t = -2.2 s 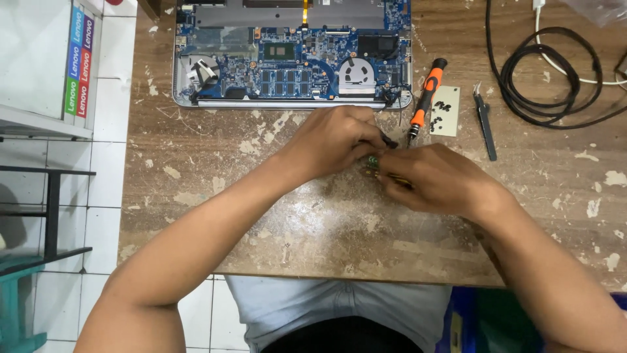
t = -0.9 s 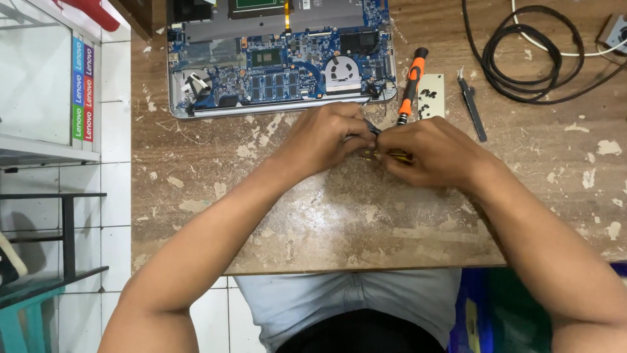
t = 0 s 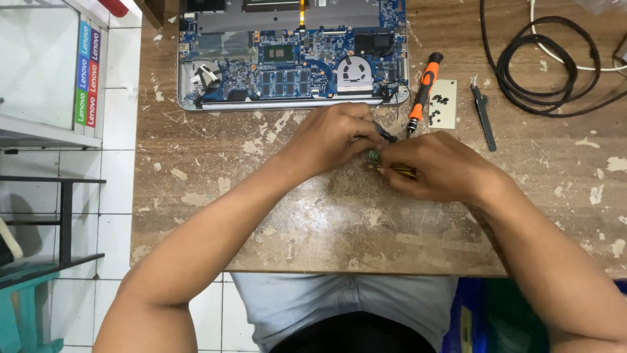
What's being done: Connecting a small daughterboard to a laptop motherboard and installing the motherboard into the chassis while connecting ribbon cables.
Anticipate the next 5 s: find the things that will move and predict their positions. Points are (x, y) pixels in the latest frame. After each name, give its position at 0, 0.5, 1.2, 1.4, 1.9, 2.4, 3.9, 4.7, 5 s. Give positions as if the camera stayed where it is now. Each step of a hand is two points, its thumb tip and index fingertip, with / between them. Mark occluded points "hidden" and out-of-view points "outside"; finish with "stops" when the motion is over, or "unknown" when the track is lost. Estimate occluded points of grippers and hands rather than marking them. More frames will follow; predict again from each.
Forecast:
yellow and red handled pliers: (404, 173) (406, 172) (419, 157) (413, 160) (415, 151) (410, 151) (408, 152) (407, 166) (407, 167)
left hand: (374, 145)/(376, 147) (375, 146)/(377, 148) (373, 170)/(369, 169) (373, 170)/(368, 165) (372, 167)/(359, 169) (371, 167)/(360, 170) (371, 170)/(366, 171) (372, 168)/(381, 138) (369, 165)/(384, 144)
right hand: (392, 175)/(385, 176) (399, 175)/(393, 179) (402, 156)/(395, 157) (396, 158)/(388, 158) (400, 145)/(396, 149) (396, 147)/(390, 148) (391, 148)/(393, 145) (395, 168)/(387, 166) (397, 171)/(386, 167)

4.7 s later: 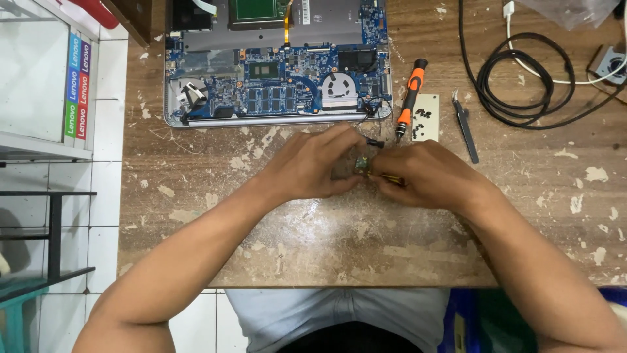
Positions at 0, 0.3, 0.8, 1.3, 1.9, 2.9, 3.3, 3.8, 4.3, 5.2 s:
left hand: (357, 182)/(364, 153) (354, 179)/(368, 159) (338, 178)/(362, 163) (337, 169)/(361, 158) (335, 169)/(362, 156) (335, 168)/(365, 159) (335, 169)/(363, 159) (341, 171)/(365, 160) (346, 169)/(363, 158) (339, 171)/(365, 160)
right hand: (381, 181)/(372, 179) (383, 184)/(372, 180) (383, 188)/(374, 190) (378, 179)/(369, 174) (380, 180)/(371, 176) (382, 185)/(377, 187) (389, 181)/(384, 187) (388, 184)/(375, 186) (386, 189)/(377, 193) (391, 176)/(379, 175)

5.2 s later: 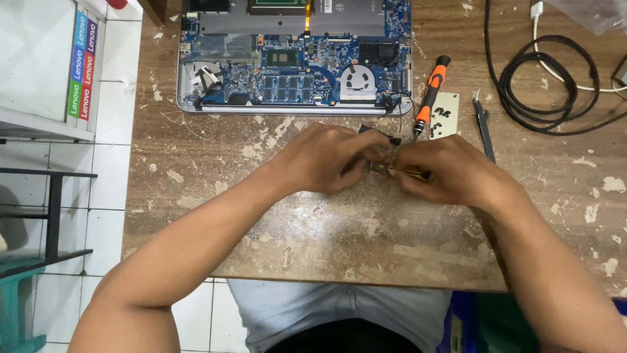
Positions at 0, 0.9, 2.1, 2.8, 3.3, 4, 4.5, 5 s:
left hand: (355, 165)/(382, 155) (356, 161)/(385, 153) (359, 178)/(360, 180) (361, 177)/(362, 182) (357, 174)/(363, 179) (358, 169)/(363, 174) (358, 168)/(360, 176) (361, 168)/(368, 174)
right hand: (406, 173)/(393, 172) (396, 184)/(383, 184) (395, 175)/(384, 174) (399, 164)/(387, 163) (396, 164)/(392, 165) (395, 165)/(386, 164) (394, 160)/(391, 165) (398, 171)/(395, 175)

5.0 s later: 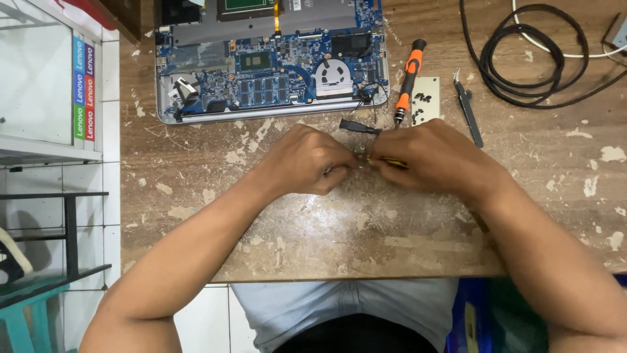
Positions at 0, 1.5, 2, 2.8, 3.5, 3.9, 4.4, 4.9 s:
small green wireless card: (361, 159) (357, 158) (358, 158) (358, 159) (356, 159) (356, 159) (356, 158) (413, 151)
yellow and red handled pliers: (394, 163) (389, 166) (391, 173) (398, 172) (472, 154) (454, 124) stops
open laptop with blue motherboard: (271, 55) (271, 55) (271, 55) (271, 55) (269, 54) (268, 56) (268, 60) (265, 76)
small black plastic tool: (360, 127) (360, 127) (360, 127) (360, 127) (360, 127) (360, 127) (360, 127) (369, 146)
left hand: (344, 163)/(353, 168) (342, 155)/(350, 157) (344, 154)/(349, 159) (342, 151)/(348, 158) (334, 116)/(323, 100) (337, 122)/(314, 113) (335, 127)/(317, 123) (346, 146)/(320, 142)
right hand: (380, 162)/(379, 167) (378, 166)/(374, 166) (378, 174)/(374, 176) (384, 177)/(381, 181) (452, 99)/(470, 87) (435, 96)/(460, 98) (356, 175)/(356, 152) (403, 170)/(414, 155)

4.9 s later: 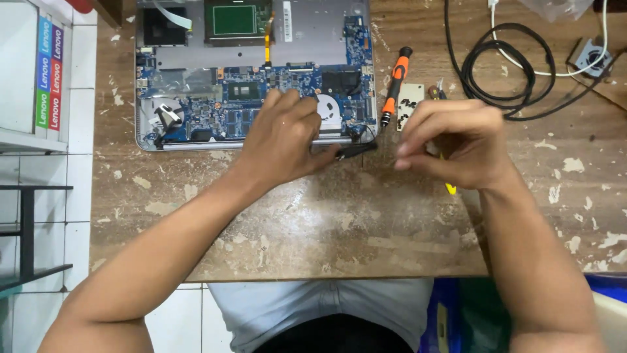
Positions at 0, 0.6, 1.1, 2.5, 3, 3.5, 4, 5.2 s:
small green wireless card: (400, 155) (354, 131) (345, 131) stops
open laptop with blue motherboard: (256, 73) (263, 118) stops
small black plastic tool: (357, 149) (371, 197) stops
left hand: (334, 147)/(308, 142) (355, 197)/(336, 181) (340, 143)/(324, 142) (334, 142)/(329, 132) (333, 140)/(329, 124) stops
right hand: (390, 173)/(402, 159) (358, 134)/(358, 143) (349, 133)/(347, 140) (350, 133)/(351, 141) (350, 135)/(351, 140) (355, 134)/(355, 135) stops

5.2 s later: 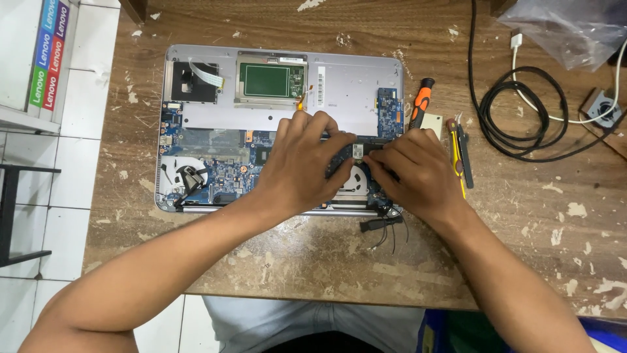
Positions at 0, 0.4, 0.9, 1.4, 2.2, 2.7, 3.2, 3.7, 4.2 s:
right hand: (371, 156)/(373, 159) (371, 154)/(374, 158) (375, 161)/(377, 145) (378, 162)/(375, 148) (380, 162)/(371, 164) (381, 161)/(372, 161) (379, 159)/(371, 161) (380, 156)/(373, 140) (383, 154)/(376, 144)

